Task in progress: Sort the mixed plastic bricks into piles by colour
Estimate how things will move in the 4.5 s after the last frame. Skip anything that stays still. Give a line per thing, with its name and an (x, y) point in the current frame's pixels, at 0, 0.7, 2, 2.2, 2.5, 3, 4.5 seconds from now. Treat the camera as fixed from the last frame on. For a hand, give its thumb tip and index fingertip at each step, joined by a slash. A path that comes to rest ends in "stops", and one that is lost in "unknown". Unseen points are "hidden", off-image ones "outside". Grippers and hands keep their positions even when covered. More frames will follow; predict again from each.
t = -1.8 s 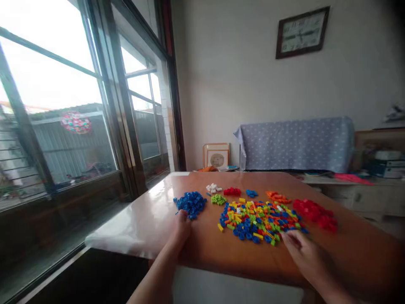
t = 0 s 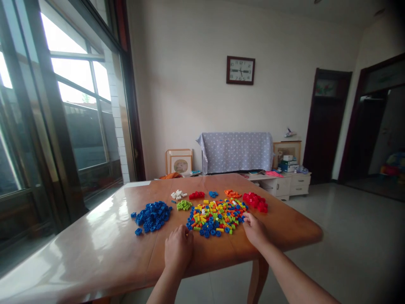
blue plastic brick: hidden hidden (245, 227) (245, 227) (244, 224) (241, 225) (165, 232)
left hand: (189, 233)/(188, 237) (188, 234)/(188, 237) (189, 231)/(189, 237) (190, 231)/(189, 237) (190, 231)/(188, 237) (190, 233)/(190, 237) (166, 236)/(166, 231)
right hand: (247, 223)/(243, 216) (247, 222)/(242, 210) (251, 226)/(250, 226) (251, 226)/(251, 225) (246, 227)/(245, 225) (241, 228)/(240, 224) (195, 234)/(196, 232)

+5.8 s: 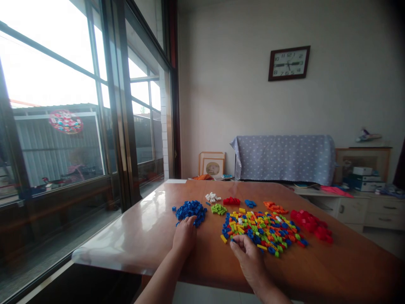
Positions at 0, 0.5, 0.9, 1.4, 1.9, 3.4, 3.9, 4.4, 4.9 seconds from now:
blue plastic brick: (232, 240) (231, 241) (206, 226) hidden hidden hidden hidden hidden hidden
blue plastic brick: hidden hidden hidden hidden hidden hidden hidden (289, 251) (281, 247)
left hand: (193, 228)/(198, 219) (231, 251)/(234, 241) (207, 229)/(210, 222) (190, 222)/(191, 213) (193, 219)/(195, 215) (227, 237)/(227, 238) stops
right hand: (232, 243)/(233, 242) (232, 242)/(233, 236) (233, 242)/(232, 239) (232, 242)/(231, 243) (233, 241)/(231, 242) (310, 244)/(305, 240) (309, 245)/(308, 243) (293, 255)/(286, 249) (283, 250)/(274, 240)

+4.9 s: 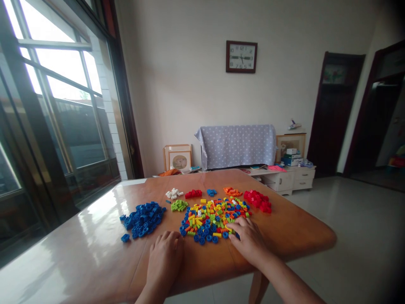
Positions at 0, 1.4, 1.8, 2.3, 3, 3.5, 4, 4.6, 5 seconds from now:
blue plastic brick: (232, 232) hidden hidden hidden hidden hidden (183, 241) stops
blue plastic brick: hidden (226, 245) (226, 245) (239, 235) (187, 240) (177, 241) (141, 233) hidden hidden
left hand: (181, 238)/(182, 242) (180, 238)/(182, 241) (181, 238)/(182, 242) (180, 239)/(182, 243) (187, 253)/(189, 239) (178, 245)/(181, 237) (144, 236)/(144, 229) (145, 233)/(149, 226) (179, 245)/(182, 244)
right hand: (233, 235)/(227, 227) (232, 246)/(230, 251) (247, 231)/(246, 232) (241, 238)/(239, 237) (185, 241)/(184, 242) (187, 239)/(185, 235) (184, 245)/(184, 239) (182, 245)/(183, 239) (182, 247)/(183, 236)

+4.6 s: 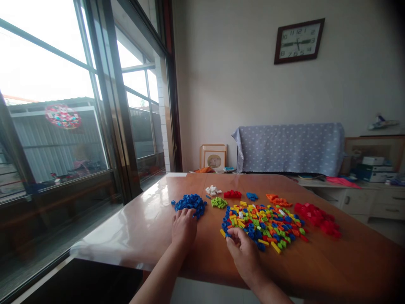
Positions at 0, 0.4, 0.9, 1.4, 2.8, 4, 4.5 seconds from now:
blue plastic brick: (228, 235) (228, 232) (225, 236) (189, 210) hidden hidden hidden
left hand: (195, 218)/(197, 213) (226, 237)/(229, 237) (224, 243)/(225, 240) (191, 212)/(191, 209) (223, 234)/(224, 230) (228, 235)/(230, 236) (229, 234)/(230, 238)
right hand: (229, 238)/(229, 233) (229, 240)/(228, 230) (227, 244)/(224, 230) (226, 242)/(226, 231) (239, 234)/(235, 235) unknown

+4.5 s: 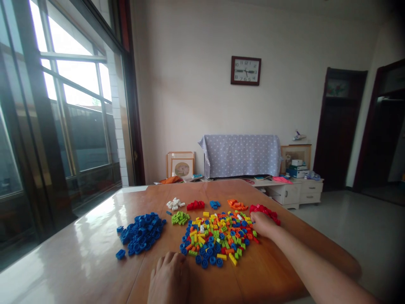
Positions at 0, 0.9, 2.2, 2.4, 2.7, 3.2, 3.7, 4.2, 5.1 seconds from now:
blue plastic brick: hidden (188, 256) (129, 255) (125, 248) hidden hidden hidden hidden hidden
blue plastic brick: hidden hidden (185, 262) (185, 262) (186, 261) (184, 264) (180, 263) (133, 237) hidden
left hand: (184, 263)/(187, 265) (188, 275)/(191, 268) (134, 253)/(135, 246) (127, 250)/(128, 244) (132, 244)/(131, 238) (179, 268)/(183, 265) (176, 269)/(174, 262) (137, 238)/(137, 232) (177, 258)/(182, 255)
right hand: (257, 226)/(255, 225) (189, 260)/(191, 260) (184, 268)/(185, 259) (185, 268)/(185, 259) (185, 267)/(185, 259) (186, 270)/(184, 253) (183, 271)/(182, 253) (182, 269)/(183, 256) (189, 263)/(185, 269)

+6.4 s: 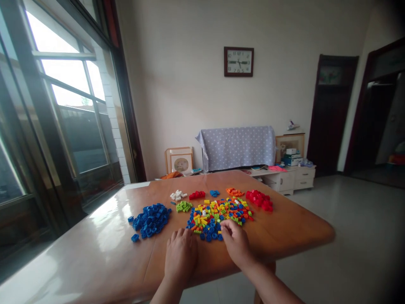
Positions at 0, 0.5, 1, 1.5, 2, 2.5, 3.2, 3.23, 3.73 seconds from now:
orange plastic brick: hidden hidden (246, 216) (245, 202) (234, 189) (234, 188) hidden hidden hidden
left hand: (192, 237)/(193, 238) (190, 235)/(187, 230) stops
right hand: (224, 228)/(221, 227) (252, 218)/(248, 214) (251, 220)/(248, 217) (247, 204)/(247, 204) (237, 191)/(236, 192) (236, 188)/(235, 188) (236, 200)/(232, 198) (236, 200)/(231, 198) (235, 194)/(233, 192)

